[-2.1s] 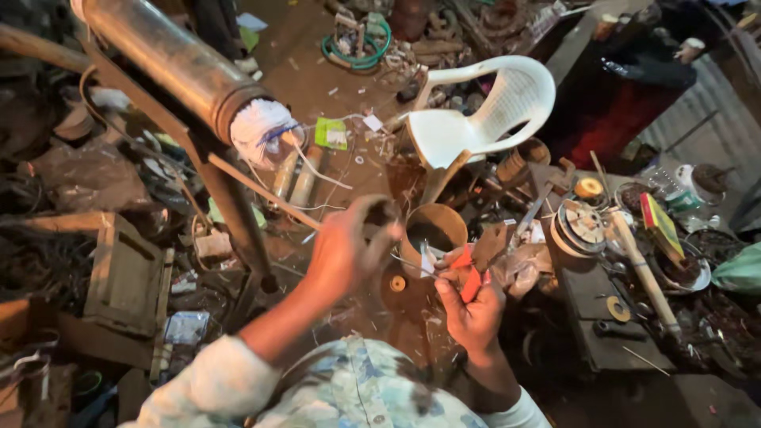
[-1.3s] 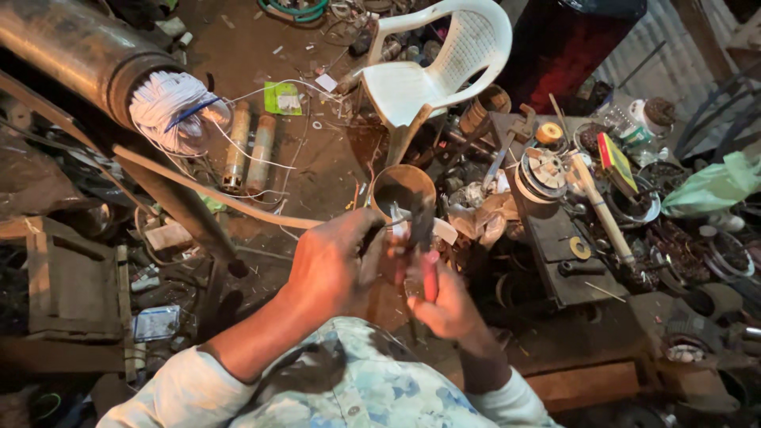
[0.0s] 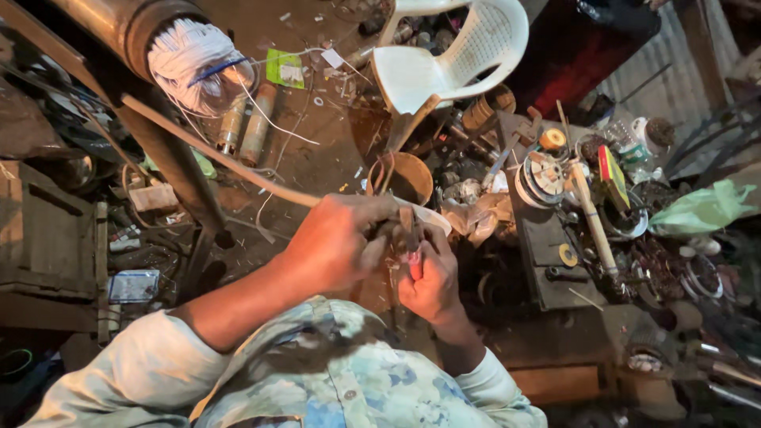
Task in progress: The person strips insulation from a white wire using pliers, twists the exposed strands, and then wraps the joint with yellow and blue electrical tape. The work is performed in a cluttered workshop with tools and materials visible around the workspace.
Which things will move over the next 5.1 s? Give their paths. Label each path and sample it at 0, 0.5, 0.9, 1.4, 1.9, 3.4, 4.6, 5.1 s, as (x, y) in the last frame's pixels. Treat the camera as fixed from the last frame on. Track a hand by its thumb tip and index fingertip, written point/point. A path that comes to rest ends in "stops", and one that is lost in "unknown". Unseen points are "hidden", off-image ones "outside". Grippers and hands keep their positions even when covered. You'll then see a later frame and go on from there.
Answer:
red-handled pliers: (411, 246) (391, 273) (394, 259) (376, 284) (417, 265) (426, 272) (470, 288) (515, 284)
grey sheathed cable: (226, 160) (202, 182) (206, 180) (196, 199) (218, 184) (230, 188) hidden (339, 163)
left hand: (389, 240)/(393, 225) (371, 267)/(357, 264) (364, 274)/(356, 261) (352, 284)/(351, 285) (370, 273)/(373, 265) (354, 270)/(361, 257) (305, 282)/(331, 248) (384, 238)/(387, 202)
right hand: (404, 258)/(402, 238) (397, 333)/(383, 318) (390, 302)/(380, 280) (398, 341)/(377, 324) (413, 311)/(395, 280) (424, 289)/(425, 279) (463, 295)/(465, 277) (553, 262)/(550, 264)

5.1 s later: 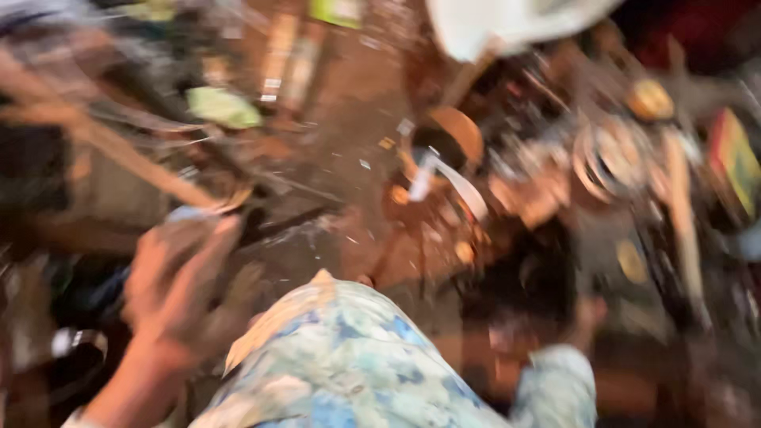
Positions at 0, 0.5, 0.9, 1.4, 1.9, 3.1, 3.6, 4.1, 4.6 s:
red-handled pliers: (523, 299) (585, 300) stops
grey sheathed cable: (137, 160) (89, 138) (68, 163) (116, 139) (104, 149) (99, 159) (107, 156) (72, 141) (94, 135)
thin white wire: (227, 140) (227, 140) (227, 140) (227, 140) (227, 140) (196, 180) (147, 188) (151, 171) (184, 164)
left hand: (245, 261)/(221, 219) (226, 206)/(204, 179) (193, 240)/(179, 221) (77, 230)/(106, 233) (103, 282)/(131, 274) (194, 278)/(200, 254) (197, 264)/(172, 234) (166, 261)/(153, 233) (190, 260)/(179, 229)
right hand: (584, 279)/(580, 280) (463, 190)/(467, 168) (262, 197)/(252, 179) (184, 256)/(190, 250) (205, 180)/(203, 117) (295, 257)/(287, 246) (218, 263)/(222, 253) (208, 251)/(218, 251) (247, 251)/(249, 236)

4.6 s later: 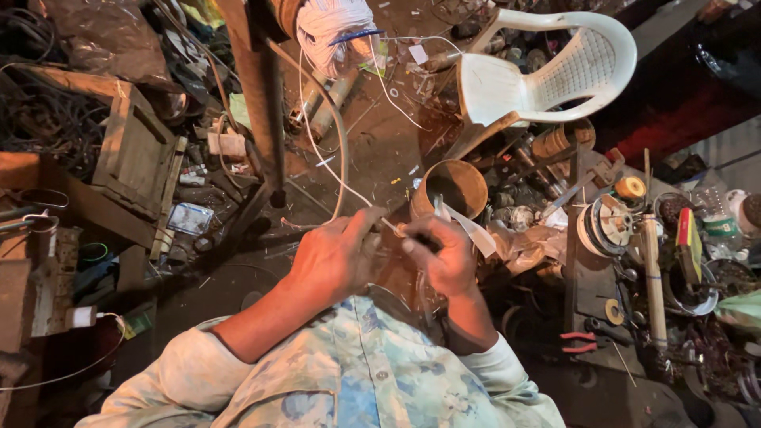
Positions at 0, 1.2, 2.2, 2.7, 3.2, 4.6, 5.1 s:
grey sheathed cable: (340, 128) (354, 136) (353, 130) (352, 129) (351, 128) (360, 130) (361, 129)
thin white wire: (326, 164) (308, 176) (313, 158) (310, 164) (312, 157) stops
left hand: (379, 241)/(379, 214) (392, 240)/(395, 228) (388, 220)/(388, 217) (387, 227)/(388, 220) (385, 231)/(388, 220) (391, 237)/(398, 224) (394, 247)/(398, 223)
right hand: (406, 245)/(408, 232) (402, 247)/(407, 238) (409, 229)/(408, 226) (413, 216)/(414, 209) (398, 227)/(401, 221) (414, 227)/(425, 216) (412, 237)/(405, 238)

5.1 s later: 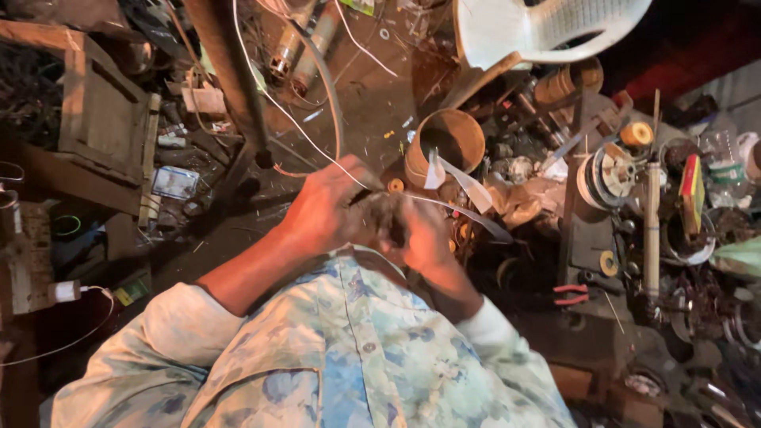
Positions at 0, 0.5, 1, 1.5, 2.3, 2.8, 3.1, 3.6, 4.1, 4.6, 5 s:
red-handled pliers: (581, 294) (581, 294) (581, 294) (581, 294) (581, 294) (581, 294) (581, 294) (581, 294) (590, 292) (582, 257) (543, 189)
grey sheathed cable: (328, 83) (332, 84) (330, 81) (330, 83) (333, 80) (331, 101) (324, 109) (340, 104) (356, 98) (372, 93) (347, 84)
thin white wire: (285, 114) (288, 114) (286, 113) (282, 112) (285, 108) (259, 104) (294, 171) (375, 163) (360, 150) (337, 128) (285, 119)
left hand: (373, 219)/(376, 192) (375, 204)/(377, 194) (376, 199)/(377, 189) (381, 204)/(379, 188) (376, 200)/(378, 184) (373, 200)/(377, 190) (355, 196)/(358, 192) (335, 165)/(338, 160) unknown
right hand: (395, 205)/(388, 206) (397, 206)/(399, 198) (404, 189)/(413, 177) (392, 198)/(387, 200) (399, 192)/(394, 202) (401, 203)/(405, 200) (371, 201)/(363, 211) (535, 248)/(547, 251) (600, 266)/(597, 273) (592, 271)/(599, 236) (536, 232)/(528, 201)

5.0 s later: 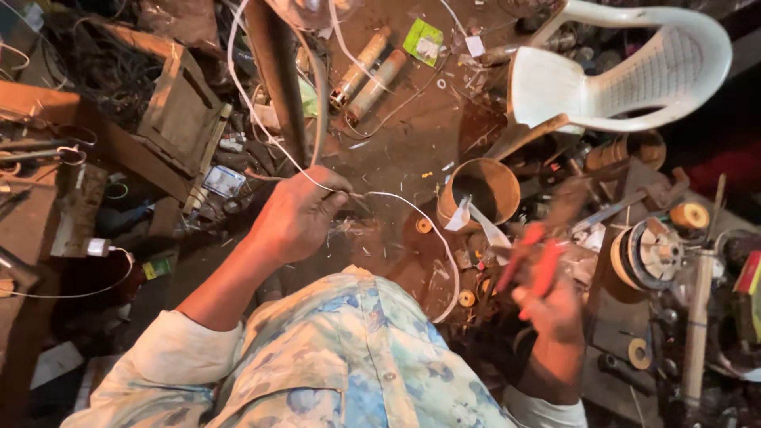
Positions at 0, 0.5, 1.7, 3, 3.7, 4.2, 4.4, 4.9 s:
red-handled pliers: (543, 246) (521, 270) (414, 238) (413, 266) (427, 223) (426, 216) (419, 237) (429, 229)
thin white wire: (256, 117) (256, 121) (277, 119) (287, 115) (265, 112) (270, 116) (277, 116) (282, 116)
left hand: (343, 198)/(345, 190) (335, 198)/(335, 186) (331, 218)/(335, 200) (341, 222)/(355, 196) (347, 206)/(348, 190) (338, 210)/(350, 190) (338, 216)/(349, 189) (346, 212)/(356, 189)
right hand: (524, 289)/(519, 253) (490, 302)/(473, 270) (418, 279)/(409, 239) (433, 302)/(405, 254) (454, 246)/(444, 223) (440, 231)/(441, 220) (430, 263)/(431, 238) (447, 268)/(449, 226)

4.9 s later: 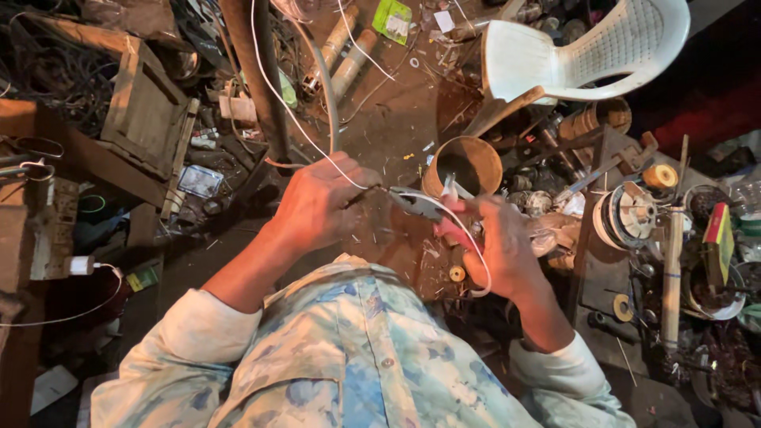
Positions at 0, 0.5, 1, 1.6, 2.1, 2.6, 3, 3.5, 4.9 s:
red-handled pliers: (438, 214) (450, 241) (404, 208) (408, 201) (544, 253) (607, 257) (460, 205) (439, 182) (431, 187)
grey sheathed cable: (327, 86) (328, 84) (324, 81) (330, 84) (332, 86) (334, 87) (336, 89) (320, 65) (312, 66)
thin white wire: (289, 113) (268, 111) (265, 97) (275, 95) (287, 186) (287, 153) (287, 122) (280, 103) (285, 113)
left hand: (362, 207)/(373, 183) (379, 177)/(377, 166) (376, 171)/(380, 159) (382, 175)/(385, 160) (339, 179)/(338, 173) (343, 182)/(339, 179) (376, 181)/(376, 173) (363, 198)/(365, 170) (350, 195)/(355, 170)
right hand: (462, 252)/(463, 210) (456, 288)/(441, 252) (401, 264)/(394, 215) (413, 245)/(407, 207) (537, 274)/(543, 239) (585, 277)/(598, 244) (482, 225)/(475, 203) (465, 192)/(463, 177) (447, 202)/(463, 196)

